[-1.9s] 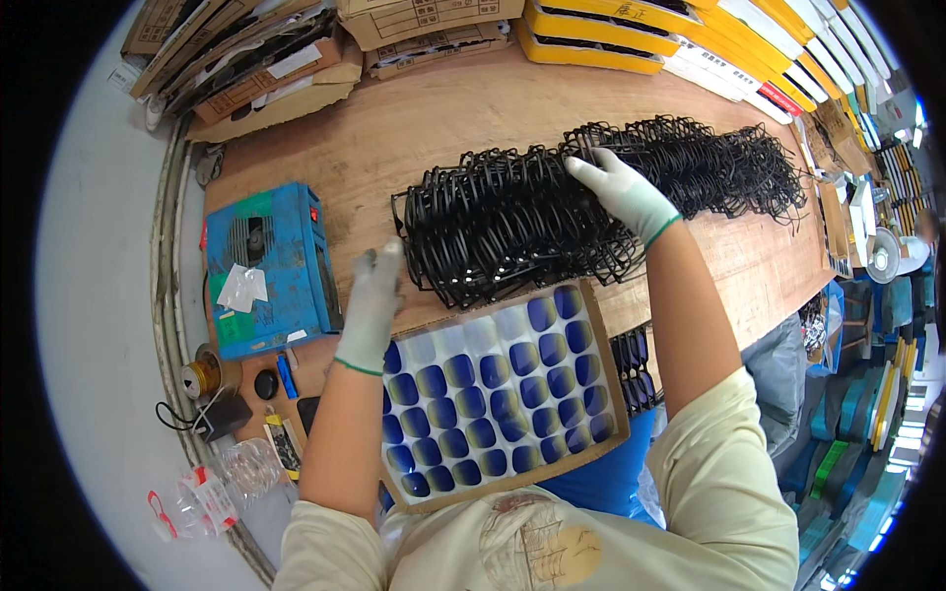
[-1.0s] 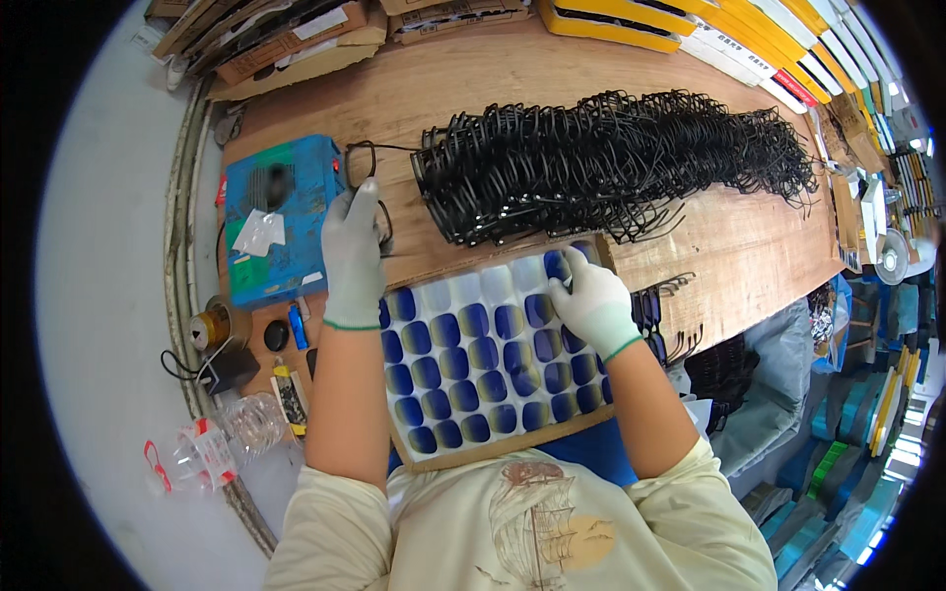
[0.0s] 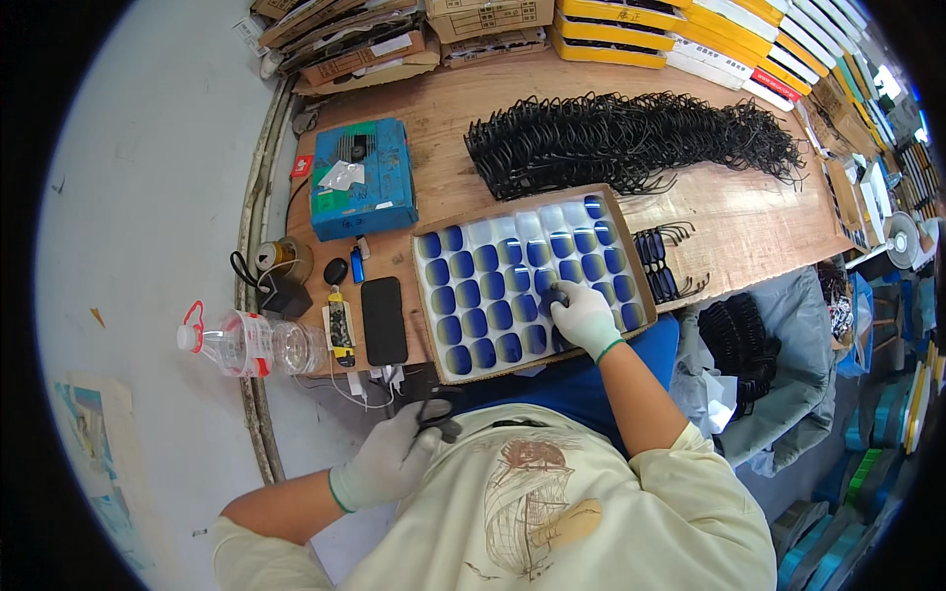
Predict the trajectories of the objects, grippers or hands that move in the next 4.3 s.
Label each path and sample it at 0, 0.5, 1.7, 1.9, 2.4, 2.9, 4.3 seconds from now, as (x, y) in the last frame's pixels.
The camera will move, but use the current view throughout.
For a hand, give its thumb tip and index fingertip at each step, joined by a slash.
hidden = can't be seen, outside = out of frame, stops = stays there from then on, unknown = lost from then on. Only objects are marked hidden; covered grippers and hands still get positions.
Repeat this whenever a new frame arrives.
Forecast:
black glasses frame: (433, 415) (479, 350) (484, 333) (485, 337) (525, 371) (530, 385) (497, 363)
blue tinted lens: (556, 297) (567, 309) (556, 307) (558, 308) (531, 371) (531, 387) (497, 361)
left hand: (433, 425)/(439, 400) (474, 377)/(485, 355) (478, 347)/(488, 346) (477, 352)/(486, 352) (513, 389)/(515, 381) (516, 401)/(520, 396) (487, 382)/(491, 372)
right hand: (556, 302)/(559, 284) (563, 316)/(562, 295) (552, 341)/(561, 315) (555, 341)/(562, 315) (541, 382)/(530, 376) (550, 398)/(531, 392) (518, 369)/(522, 373)

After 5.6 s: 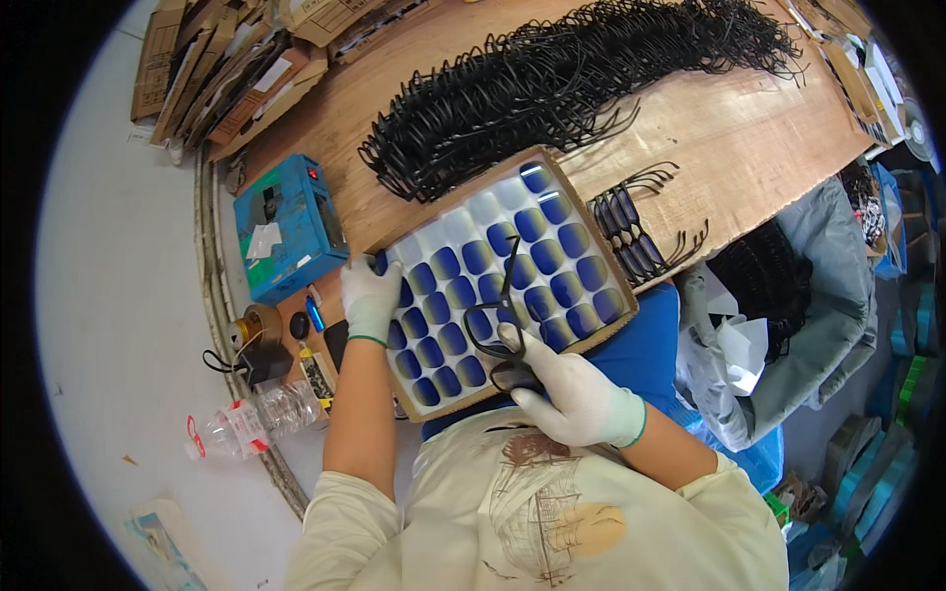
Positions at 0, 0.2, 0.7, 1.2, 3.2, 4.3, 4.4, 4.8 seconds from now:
black glasses frame: (504, 349) (495, 346) (461, 388) (464, 476) (642, 222) (635, 204) stops
blue tinted lens: (378, 263) (361, 269) (435, 411) (461, 508) (637, 212) hidden hidden hidden
bunch of black glasses frames: (554, 81) (554, 81) (554, 81) (554, 81) (554, 81) (575, 87) (572, 91) (567, 84)
left hand: (393, 263)/(369, 260) (372, 270)/(364, 265) (443, 392)/(447, 390) (457, 480)/(462, 463) (406, 389)/(390, 378) (347, 159)/(335, 169) (364, 145)/(352, 155) (386, 151)/(374, 148)
right hand: (524, 390)/(506, 327) (511, 386)/(500, 331) (473, 410)/(473, 386) (492, 481)/(484, 475) (647, 239)/(655, 227) (629, 25)/(654, 17) (619, 27)/(649, 15) (627, 49)/(662, 32)

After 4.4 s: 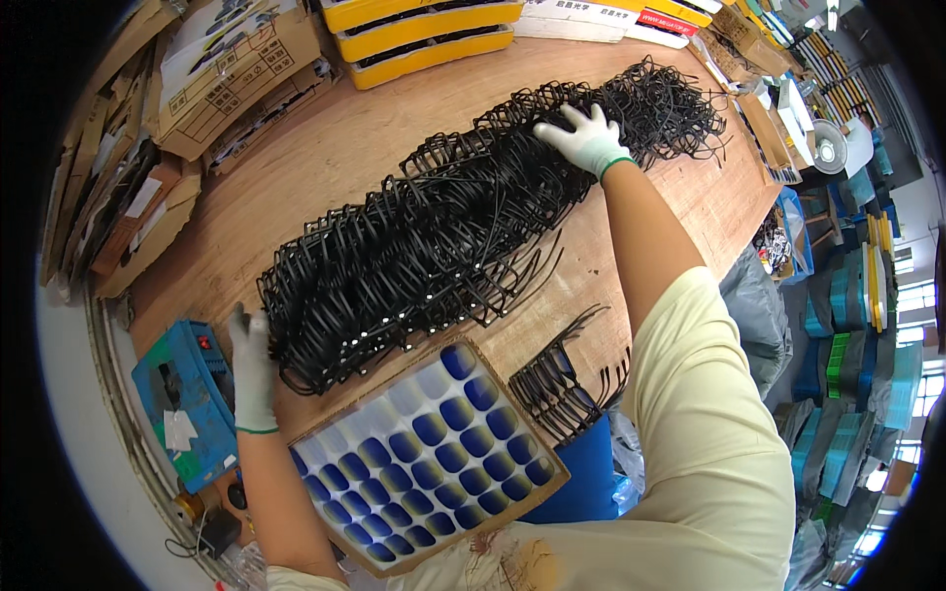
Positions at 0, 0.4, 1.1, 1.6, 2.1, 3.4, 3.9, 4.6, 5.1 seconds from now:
black glasses frame: hidden (270, 316) (253, 362) (358, 575) outside (396, 553) (410, 575) outside (428, 568)
blue tinted lens: (458, 361) (458, 361) (458, 361) (459, 348) (426, 538) (414, 550) (411, 576) (391, 589) (419, 566)
left hand: (256, 312)/(243, 305) (280, 310)/(266, 295) (250, 348)/(253, 337) (370, 586)/(361, 571) outside (400, 566)/(387, 546) outside/(416, 579) outside/(391, 583) (430, 579)/(429, 565)
right hand: (542, 130)/(574, 106) (547, 156)/(585, 125) (486, 377)/(485, 346) (472, 358)/(476, 340) (431, 538)/(420, 530) (415, 559)/(401, 528) (423, 572)/(420, 565) outside/(427, 587) (481, 559)/(481, 539)

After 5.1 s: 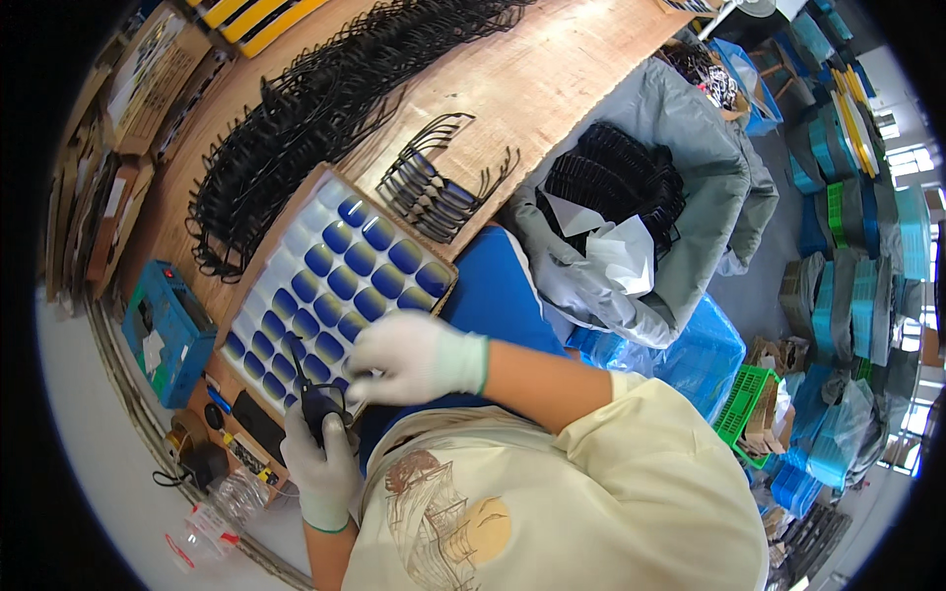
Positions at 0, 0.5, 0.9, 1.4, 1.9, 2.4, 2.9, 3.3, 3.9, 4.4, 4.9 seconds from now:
black glasses frame: (324, 405) (389, 335) (404, 329) (393, 393) (328, 378) (308, 311) (365, 357) (327, 400) (338, 412) (324, 409) (335, 415)
blue tinted lens: (321, 408) (364, 354) (380, 351) (382, 401) (337, 427) (308, 349) (354, 392) hidden hidden hidden hidden
blue tinted lens: (234, 347) (234, 347) (234, 347) (234, 347) (234, 347) (234, 338) (243, 381) (297, 434) (308, 443) (297, 436) (318, 415)
left hand: (327, 418)/(327, 403) (375, 362)/(372, 346) (389, 362)/(388, 346) (402, 417)/(384, 388) (248, 339)/(235, 339) (246, 339)/(236, 336) (267, 377)/(260, 371) (310, 429)/(316, 425) (315, 443)/(321, 429) (321, 445)/(324, 435) (331, 427)/(321, 404)
right hand: (366, 379)/(374, 364) (605, 304)/(610, 310) (598, 295)/(606, 291) (402, 407)/(379, 340) (349, 435)/(329, 383) (323, 357)/(290, 311) (366, 396)/(337, 369) (330, 437)/(315, 413) (342, 439)/(346, 437) (328, 444)/(335, 435) (354, 415)/(351, 407)

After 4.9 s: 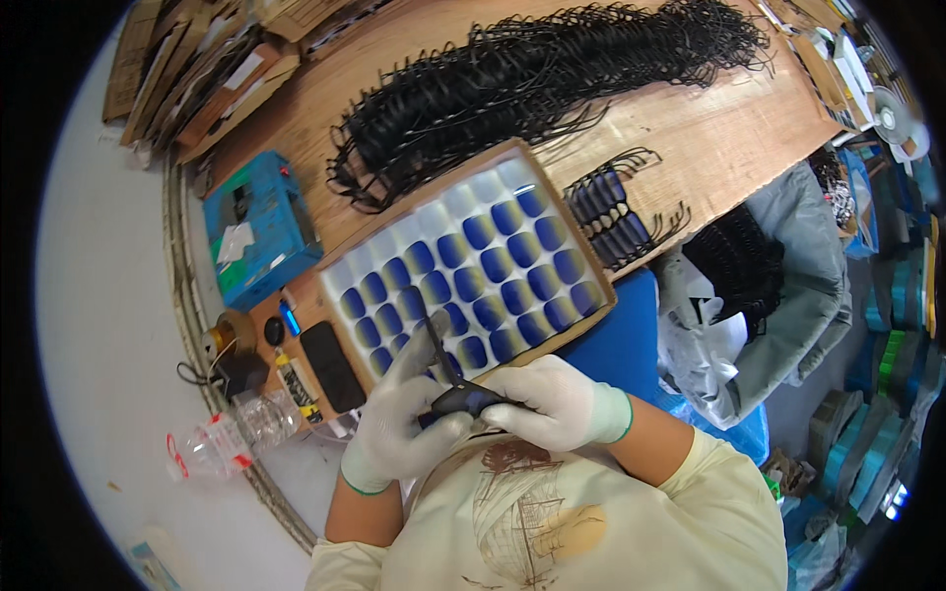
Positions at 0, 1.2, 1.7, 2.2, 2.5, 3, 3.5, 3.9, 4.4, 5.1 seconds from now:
black glasses frame: (464, 399) (618, 198) stops
black glasses frame: hidden (286, 246) (390, 392) (413, 403) (415, 409) (426, 427) (432, 418) (492, 425) (541, 341) (471, 367)
blue tinted lens: hidden (480, 221) (471, 339) (418, 398) (416, 408) (427, 429) (435, 420) (492, 427) (542, 378) hidden
blue tinted lens: hidden hidden hidden hidden hidden hidden (414, 268) (414, 268) (420, 255) (455, 388)
left hand: (460, 411)/(454, 383) (293, 249)/(299, 238) (398, 420)/(404, 404) (410, 430)/(422, 411) (412, 434)/(415, 421) (427, 453)/(418, 421) (439, 450)/(414, 417) (480, 410)/(476, 381) (433, 262)/(408, 252) (454, 386)/(464, 366)
right hand: (498, 409)/(490, 398) (468, 256)/(472, 232) (480, 347)/(479, 339) (434, 395)/(431, 383) (432, 409)/(442, 403) (446, 444)/(448, 424) (448, 436)/(465, 421) (512, 439)/(506, 414) (548, 394)/(542, 319) (492, 379)/(473, 380)

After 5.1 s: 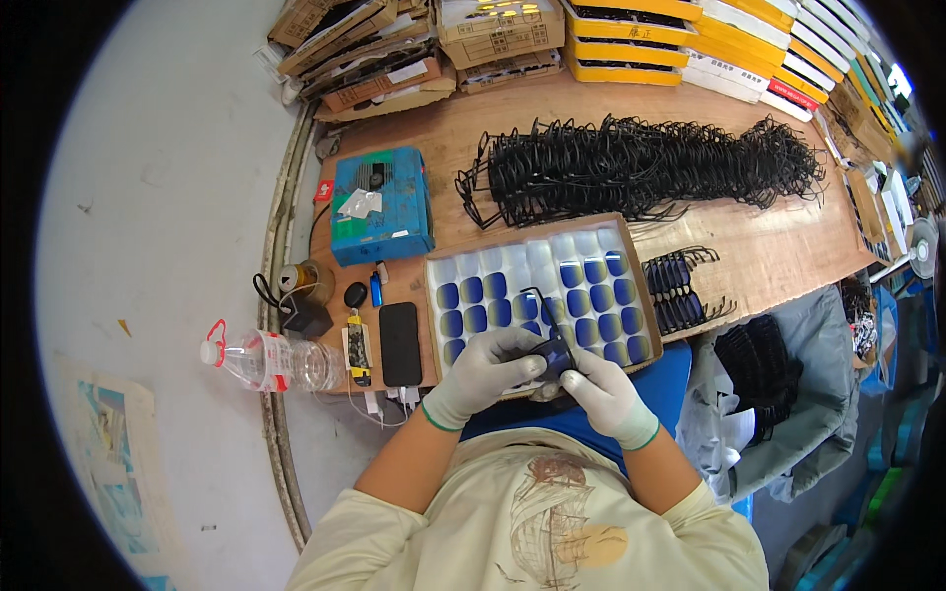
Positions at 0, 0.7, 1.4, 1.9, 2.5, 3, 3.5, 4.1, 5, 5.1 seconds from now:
black glasses frame: (554, 356) (560, 341) (686, 275) stops
black glasses frame: hidden (466, 195) (466, 195) (470, 186) (555, 305) (548, 352) (547, 353) (548, 339) (587, 317) (589, 318)
blue tinted lens: (548, 358) (558, 342) (684, 265) hidden hidden hidden hidden hidden hidden hidden
blue tinted lens: hidden (568, 272) (568, 272) (572, 269) (568, 318) (553, 352) (551, 352) (548, 340) (584, 350) (586, 349)
left hand: (541, 362)/(548, 354) (551, 358)/(547, 354) (452, 200)/(445, 198) (457, 187)/(454, 191) (544, 328)/(536, 304) (539, 365)/(544, 366) (536, 364)/(535, 372) (536, 364)/(535, 340) (500, 290)/(487, 277) (504, 290)/(493, 278)
right hand: (566, 372)/(547, 371) (571, 360)/(564, 359) (694, 281)/(695, 282) (586, 291)/(588, 270) (579, 327)/(580, 307) (569, 352)/(559, 356) (563, 355)/(561, 366) (557, 356)/(562, 367) (593, 360)/(594, 302) (593, 358)/(598, 301)

